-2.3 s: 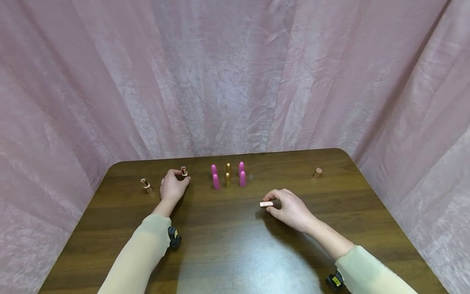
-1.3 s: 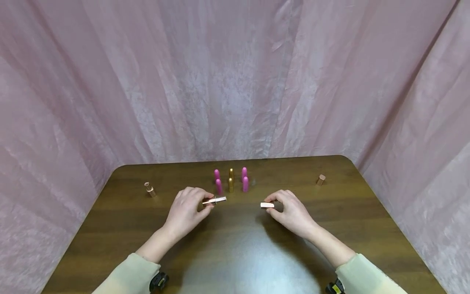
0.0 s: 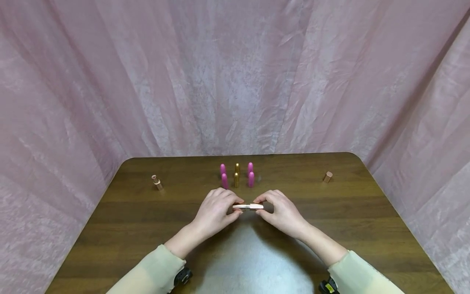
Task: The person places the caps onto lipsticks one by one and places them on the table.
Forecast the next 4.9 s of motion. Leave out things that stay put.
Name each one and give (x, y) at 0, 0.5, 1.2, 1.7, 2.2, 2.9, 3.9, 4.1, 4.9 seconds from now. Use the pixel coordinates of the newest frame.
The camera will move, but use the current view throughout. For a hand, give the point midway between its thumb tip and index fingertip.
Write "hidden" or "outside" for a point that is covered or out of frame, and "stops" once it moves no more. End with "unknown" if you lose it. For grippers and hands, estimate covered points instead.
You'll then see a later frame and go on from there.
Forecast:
rose gold lipstick cap: (256, 207) (256, 208) (254, 208) (248, 207) (212, 186) (209, 169) stops
rose gold lipstick tube: (242, 207) (243, 208) (242, 211) (236, 209) (208, 191) (210, 177) stops
left hand: (240, 207) (243, 208) (243, 210) (238, 209) (210, 192) (208, 173) (214, 166) (229, 173) unknown
right hand: (253, 207) (252, 208) (252, 208) (248, 205) (259, 203) (264, 206) (286, 196) (297, 189) (323, 172)

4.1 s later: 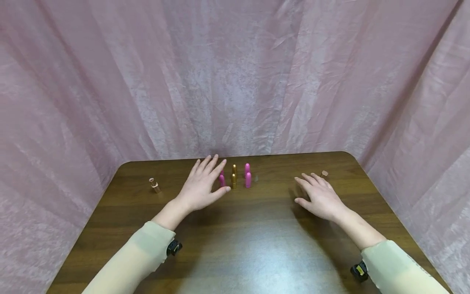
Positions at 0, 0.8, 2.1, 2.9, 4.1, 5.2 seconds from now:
rose gold lipstick cap: (325, 174) (325, 174) hidden (298, 184) (246, 210) (261, 203)
right hand: (293, 188) (318, 171) (319, 174) (295, 185) (245, 212) (258, 205)

